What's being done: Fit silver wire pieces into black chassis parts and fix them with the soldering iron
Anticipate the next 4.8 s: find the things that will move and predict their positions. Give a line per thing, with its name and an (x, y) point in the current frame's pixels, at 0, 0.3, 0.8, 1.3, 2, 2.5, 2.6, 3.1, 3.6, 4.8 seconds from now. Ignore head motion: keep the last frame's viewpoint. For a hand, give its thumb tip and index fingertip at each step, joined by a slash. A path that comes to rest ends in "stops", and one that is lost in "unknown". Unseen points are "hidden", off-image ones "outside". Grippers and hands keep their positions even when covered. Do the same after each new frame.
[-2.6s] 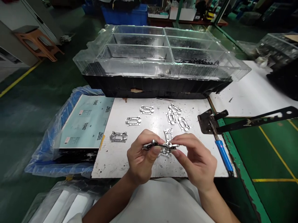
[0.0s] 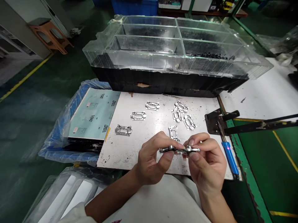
silver toy car chassis: (179, 150) (170, 141) (154, 132) (159, 130) (159, 130) (159, 130) hidden hidden hidden hidden
silver toy car chassis: hidden hidden (160, 146) (157, 146) (153, 145) (159, 139) (163, 138) (169, 129) (170, 135) (157, 137)
small thin black plastic piece: hidden hidden hidden hidden (190, 112) (170, 136) (171, 135) (181, 130) (175, 133) hidden
left hand: (173, 154)/(183, 149) (159, 139)/(166, 137) (139, 131)/(137, 122) (166, 145)/(168, 144) (157, 139)/(158, 136) (164, 136)/(159, 126) (167, 137)/(163, 126) (173, 127)/(165, 122) (178, 133)/(173, 127) (165, 137)/(167, 131)
right hand: (192, 152)/(196, 151) (177, 144)/(182, 143) (153, 120)/(159, 123) (184, 44)/(188, 48) (193, 109)/(190, 113) (171, 140)/(168, 141) (171, 139)/(169, 140) (180, 136)/(176, 135) (180, 137)/(176, 132) (164, 141)/(166, 145)

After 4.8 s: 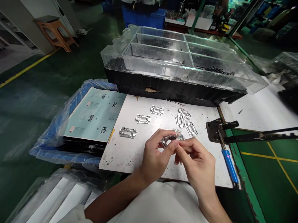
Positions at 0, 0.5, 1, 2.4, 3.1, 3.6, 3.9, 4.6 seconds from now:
silver toy car chassis: (169, 140) (174, 139) (177, 139) (173, 138) (171, 138) (173, 139) (177, 142) (188, 153)
left hand: (176, 140)/(177, 136) (179, 141)/(179, 132) (174, 133)/(178, 129) (176, 136)/(175, 129) (176, 138)/(176, 131) (173, 136)/(173, 130) (176, 141)/(178, 134) (188, 157)/(194, 152)
right hand: (176, 145)/(177, 148) (184, 145)/(183, 145) (187, 142)/(184, 147) (185, 139)/(181, 145) (179, 138)/(176, 142) (183, 147)/(182, 145) (182, 148)/(188, 149) (188, 158)/(197, 157)

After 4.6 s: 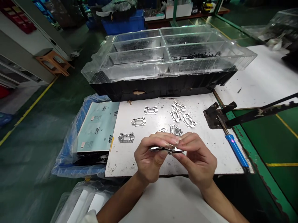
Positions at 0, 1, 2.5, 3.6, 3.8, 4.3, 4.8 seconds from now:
silver toy car chassis: (167, 149) (184, 156) (177, 157) (170, 156) (172, 156) (179, 147) (156, 143)
left hand: (166, 153)/(169, 147) (177, 159)/(182, 154) (172, 165)/(181, 165) (162, 158)/(167, 152) (162, 158)/(169, 152) (168, 152)/(176, 149) (150, 142)/(153, 141)
right hand: (175, 153)/(180, 151) (192, 158)/(200, 158) (183, 156)/(189, 161) (183, 158)/(189, 155) (186, 156)/(191, 152) (188, 149)/(194, 148) (163, 144)/(166, 144)

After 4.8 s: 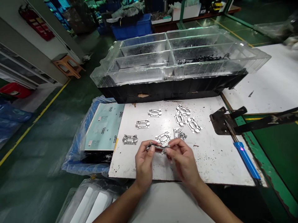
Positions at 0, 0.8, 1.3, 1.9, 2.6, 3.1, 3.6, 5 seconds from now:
silver toy car chassis: (158, 147) (139, 149) stops
silver toy car chassis: (180, 135) (180, 135) (178, 141) (164, 152) (155, 131) (146, 110) (157, 126) (176, 140)
small thin black plastic piece: hidden hidden hidden (193, 33) (194, 39) (193, 104) (195, 121) (181, 138)
left hand: (152, 146)/(155, 145) (188, 148)/(180, 142) (179, 144)/(175, 146) (163, 148)/(160, 151) unknown
right hand: (165, 148)/(168, 149) (205, 34)/(198, 54) (202, 26)/(195, 54) (197, 24)/(194, 33) (199, 22)/(200, 31) (203, 87)/(198, 95) (208, 121)/(203, 118) (188, 141)/(185, 143)

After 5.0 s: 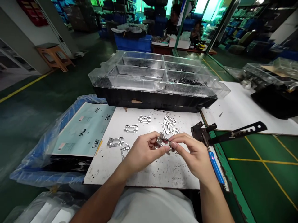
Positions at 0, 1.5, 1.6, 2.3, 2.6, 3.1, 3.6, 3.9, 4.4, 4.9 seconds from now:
silver toy car chassis: (163, 142) (156, 143) (156, 143) (157, 143) (153, 141) (153, 145) (161, 155) (162, 157) (155, 157) (159, 158)
left hand: (171, 146)/(166, 148) (159, 142)/(160, 137) (159, 142)/(160, 137) (164, 142)/(163, 139) (157, 136)/(155, 134) (154, 142)/(154, 140) (158, 158)/(159, 149) (159, 159)/(162, 150) (156, 162)/(157, 154) (158, 164)/(159, 155)
right hand: (173, 144)/(170, 146) (166, 145)/(162, 145) (166, 144)/(163, 145) (166, 144)/(164, 148) (165, 150)/(161, 141) (164, 151)/(165, 147) (169, 159)/(171, 152) (168, 161)/(169, 155) (165, 161)/(165, 158) (168, 163)/(168, 158)

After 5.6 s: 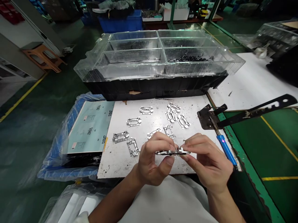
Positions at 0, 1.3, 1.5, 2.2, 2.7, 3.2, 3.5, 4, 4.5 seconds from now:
silver toy car chassis: (173, 152) (170, 152) (169, 152) (174, 152) (179, 145) (179, 146) (179, 150) (178, 153) (165, 155)
left hand: (173, 161)/(175, 152) (167, 160)/(169, 152) (166, 160)/(168, 153) (165, 150)/(167, 147) (172, 149)/(174, 143) (171, 151)/(174, 147) (171, 155)/(176, 150) (168, 157)/(173, 152) (161, 152)/(161, 151)
right hand: (183, 155)/(185, 150) (180, 155)/(182, 150) (181, 156)/(182, 151) (186, 162)/(186, 157) (190, 148)/(195, 144) (192, 147)/(195, 145) (194, 149)/(195, 146) (192, 152)/(195, 150) (174, 154)/(177, 155)

